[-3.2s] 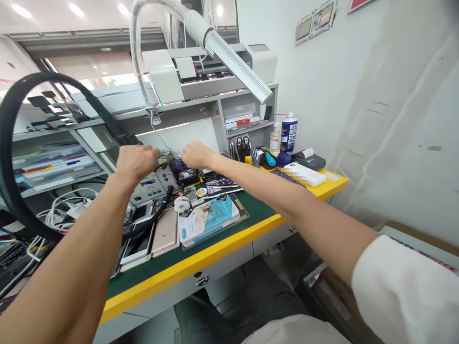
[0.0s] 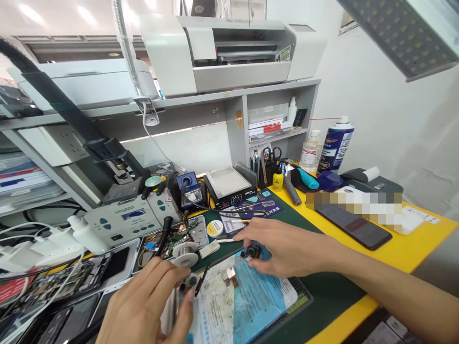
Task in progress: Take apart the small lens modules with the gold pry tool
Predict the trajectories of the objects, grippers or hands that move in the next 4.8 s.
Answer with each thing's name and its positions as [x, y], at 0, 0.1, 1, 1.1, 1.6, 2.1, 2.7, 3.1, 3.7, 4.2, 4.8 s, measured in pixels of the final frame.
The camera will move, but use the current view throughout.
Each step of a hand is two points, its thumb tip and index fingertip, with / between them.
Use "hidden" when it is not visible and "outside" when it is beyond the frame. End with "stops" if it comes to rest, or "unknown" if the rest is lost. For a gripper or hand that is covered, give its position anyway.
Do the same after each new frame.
gold pry tool: [237, 221] [237, 221] [237, 221] [237, 221] [237, 221] [237, 221] [237, 221] [237, 221] [246, 220] [244, 217] [231, 250]
left hand: [189, 285]/[192, 276] [191, 285]/[193, 276] [186, 293]/[185, 294] [186, 294]/[185, 294] [184, 293]/[184, 295] [186, 295]/[188, 288] [189, 298]/[188, 298] [187, 298]/[188, 284] [173, 276]/[174, 279] [174, 271]/[174, 275] [192, 281]/[200, 271]
right hand: [252, 264]/[238, 246] [253, 264]/[237, 245] [249, 256]/[233, 246] [247, 256]/[232, 246] [245, 257]/[231, 246] [243, 236]/[233, 235] [241, 229]/[238, 233] [267, 178]/[272, 193] [262, 222]/[257, 222] [259, 219]/[259, 221] [246, 256]/[247, 256]

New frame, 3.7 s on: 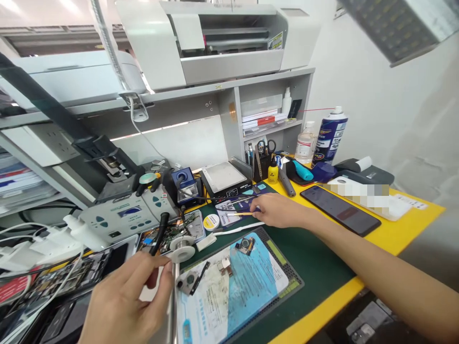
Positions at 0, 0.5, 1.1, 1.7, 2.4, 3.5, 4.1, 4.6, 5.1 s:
gold pry tool: [242, 213] [238, 211] [222, 245] [236, 228] [246, 230] [244, 238] [245, 235] [270, 198] [247, 230]
lens module with long black bracket: [192, 280] [192, 280] [192, 280] [198, 276] [205, 272] [206, 282] [213, 279] stops
left hand: [169, 269]/[170, 271] [169, 264]/[170, 267] [186, 273]/[193, 263] [202, 278]/[214, 276] [200, 297]/[215, 284] [182, 326]/[207, 317] [187, 333]/[211, 318] [191, 313]/[207, 310] [189, 319]/[204, 316]
right hand: [256, 214]/[252, 214] [253, 211]/[254, 213] [238, 247]/[239, 247] [216, 244]/[213, 251] [229, 255]/[234, 255] [223, 263]/[226, 266] [227, 256]/[231, 259] [250, 211]/[252, 217] [230, 257]/[234, 258]

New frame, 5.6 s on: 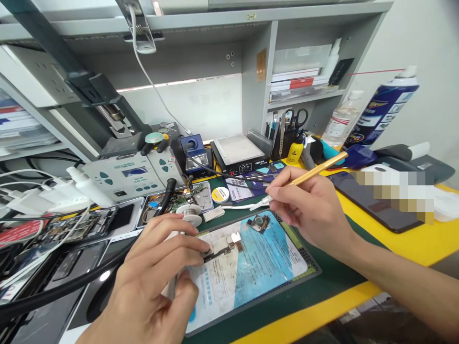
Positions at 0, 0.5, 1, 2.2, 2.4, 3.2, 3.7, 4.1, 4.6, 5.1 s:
gold pry tool: [303, 179] [311, 174] [303, 180] [281, 217] [267, 235] [268, 241] [262, 248] [260, 252] stops
small silver lens module with copper flex cable: [235, 240] [235, 240] [235, 240] [235, 240] [235, 240] [233, 238] [228, 243] stops
left hand: [186, 274]/[206, 272] [187, 264]/[205, 263] [190, 260]/[205, 258] [195, 257]/[213, 261] [198, 267]/[222, 259] [194, 284]/[222, 266] [194, 277]/[220, 266] [198, 277]/[220, 265] [196, 279]/[216, 268] [198, 277]/[217, 268]
right hand: [270, 192]/[279, 198] [274, 186]/[283, 194] [269, 191]/[281, 198] [250, 215]/[239, 214] [251, 236]/[231, 223] [242, 235]/[229, 232] [238, 240]/[222, 237] stops

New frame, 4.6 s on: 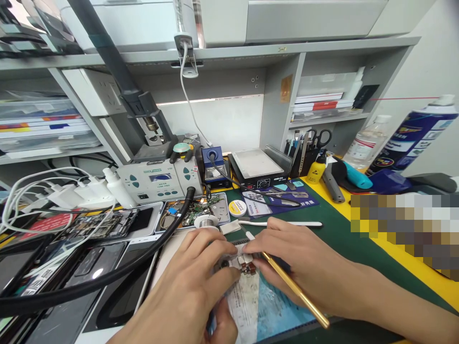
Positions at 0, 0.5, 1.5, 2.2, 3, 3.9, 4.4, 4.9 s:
gold pry tool: [286, 278] [287, 280] [288, 280] [286, 280] [285, 280] [280, 278] [280, 278] [332, 225]
left hand: [217, 298]/[237, 289] [219, 297]/[239, 289] [220, 298]/[242, 293] [219, 296]/[236, 294] [222, 297]/[235, 300] [220, 296]/[230, 306] [222, 298]/[231, 308] [222, 291]/[244, 285]
right hand: [262, 263]/[246, 257] [263, 264]/[246, 258] [262, 261]/[246, 257] [262, 264]/[247, 258] [261, 262]/[247, 259] [255, 259]/[244, 258] [256, 259]/[244, 258] [292, 217]/[284, 211]

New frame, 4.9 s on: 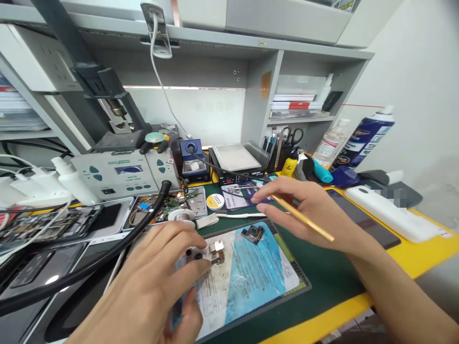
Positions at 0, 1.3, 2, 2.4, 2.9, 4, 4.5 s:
gold pry tool: [296, 213] [263, 296] [284, 270] [283, 267] [280, 266] [252, 255] [263, 248]
black square dual-lens module: [252, 233] [228, 283] [226, 280] [216, 276] [210, 275] [208, 282] [214, 280]
left hand: [192, 283]/[215, 274] [213, 289]/[211, 293] [212, 289]/[215, 301] [201, 286]/[205, 301] [197, 284]/[197, 297] [191, 291]/[197, 301] [197, 289]/[200, 303]
right hand: [263, 207]/[257, 202] [241, 294]/[229, 283] [249, 257]/[241, 248] [251, 256]/[241, 244] [250, 256]/[239, 247] [228, 251]/[219, 243] [232, 247]/[232, 240]

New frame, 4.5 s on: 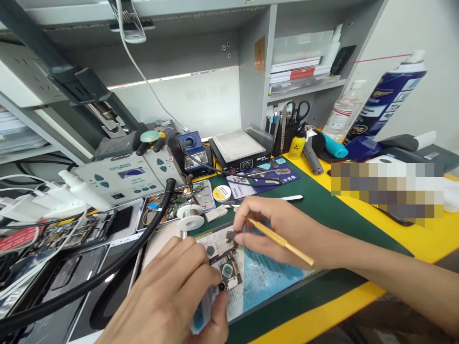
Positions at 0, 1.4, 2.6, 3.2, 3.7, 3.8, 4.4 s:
gold pry tool: [275, 237] [288, 214] [290, 218] [284, 229] [291, 212] [290, 213] [284, 227]
lens module with long black bracket: [212, 252] [212, 252] [212, 252] [236, 252] [235, 229] [234, 232] [234, 233]
small silver lens module with copper flex cable: [232, 237] [240, 225] [258, 233] [260, 238] [263, 243] [263, 243] hidden
left hand: [211, 283]/[215, 296] [208, 263]/[213, 240] [204, 261]/[212, 229] [220, 265]/[239, 239] [218, 246]/[220, 220] [219, 243]/[215, 217] [207, 241]/[212, 233]
right hand: [242, 239]/[241, 232] [246, 224]/[250, 217] [260, 222]/[256, 215] [237, 248]/[242, 238] [239, 231]/[249, 218] [240, 235]/[248, 222] [244, 234]/[249, 232]

